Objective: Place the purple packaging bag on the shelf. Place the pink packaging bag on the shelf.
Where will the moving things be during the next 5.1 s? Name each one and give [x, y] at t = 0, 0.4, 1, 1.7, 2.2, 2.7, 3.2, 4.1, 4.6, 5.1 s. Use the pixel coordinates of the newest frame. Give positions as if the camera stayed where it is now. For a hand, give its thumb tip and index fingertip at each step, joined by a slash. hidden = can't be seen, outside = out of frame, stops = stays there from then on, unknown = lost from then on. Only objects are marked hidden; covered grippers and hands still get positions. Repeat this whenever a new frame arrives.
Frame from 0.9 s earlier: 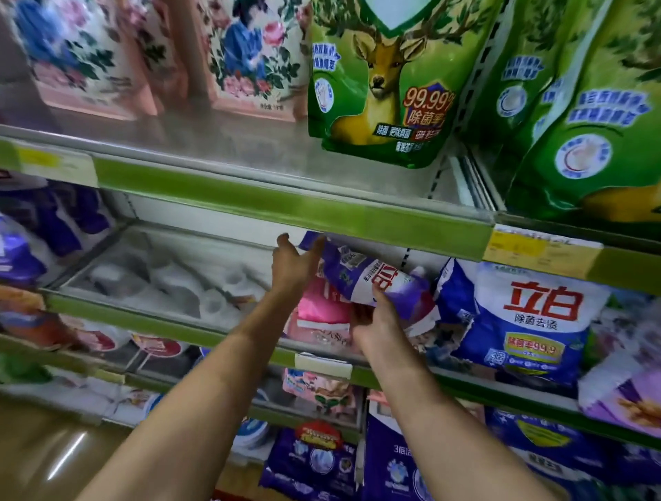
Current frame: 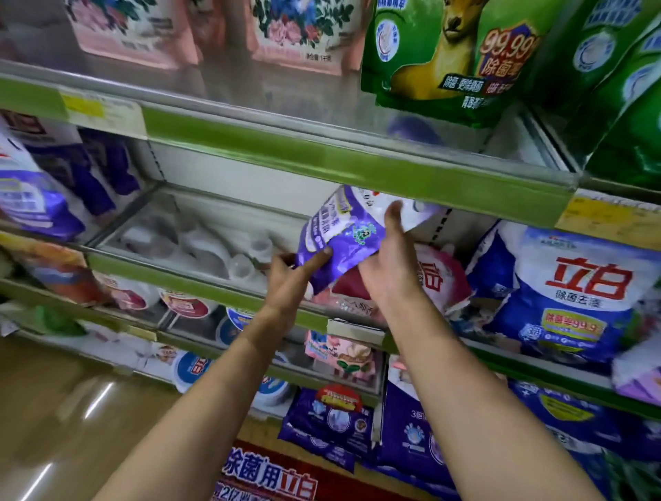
purple detergent pouch: [353, 227] [311, 278] [209, 360] [157, 192] [180, 159] [187, 148] [173, 154] [179, 176] stops
pink detergent pouch: [421, 279] [421, 279] [421, 279] [421, 279] [421, 279] [421, 279] [421, 279] [369, 257] [383, 249] [353, 235]
left hand: [328, 253]/[306, 252] [261, 299]/[262, 288] [159, 424]/[192, 377] [116, 188]/[132, 208] [152, 187]/[147, 171] [172, 206]/[148, 166] [169, 204]/[132, 183] [360, 236]/[349, 228] [354, 250]/[346, 246] [339, 257]/[337, 236]
right hand: [387, 202]/[358, 204] [352, 245]/[325, 245] [223, 356]/[225, 333] [157, 163]/[168, 170] [180, 158]/[177, 161] [190, 203]/[204, 182] [204, 205]/[228, 194] [415, 294]/[410, 291] [423, 271]/[409, 273] [401, 236]/[395, 231]

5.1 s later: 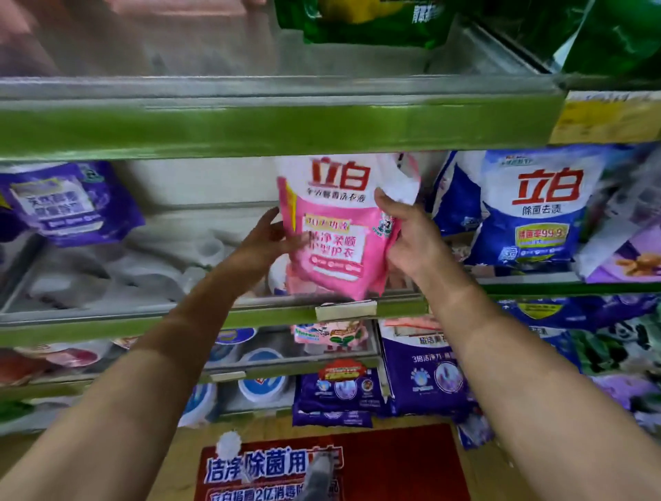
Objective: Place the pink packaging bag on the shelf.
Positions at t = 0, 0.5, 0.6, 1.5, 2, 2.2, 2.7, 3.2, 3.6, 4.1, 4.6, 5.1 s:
pink detergent pouch: [341, 219] [338, 227] [337, 221] [502, 349] outside outside outside outside outside outside outside outside
left hand: [306, 239]/[295, 216] [315, 265]/[319, 242] [313, 255]/[315, 238] outside/[505, 482] outside outside outside outside outside outside outside outside
right hand: [369, 197]/[359, 194] [361, 210]/[356, 207] [359, 196]/[351, 199] outside/[584, 364] outside outside outside outside outside outside outside outside

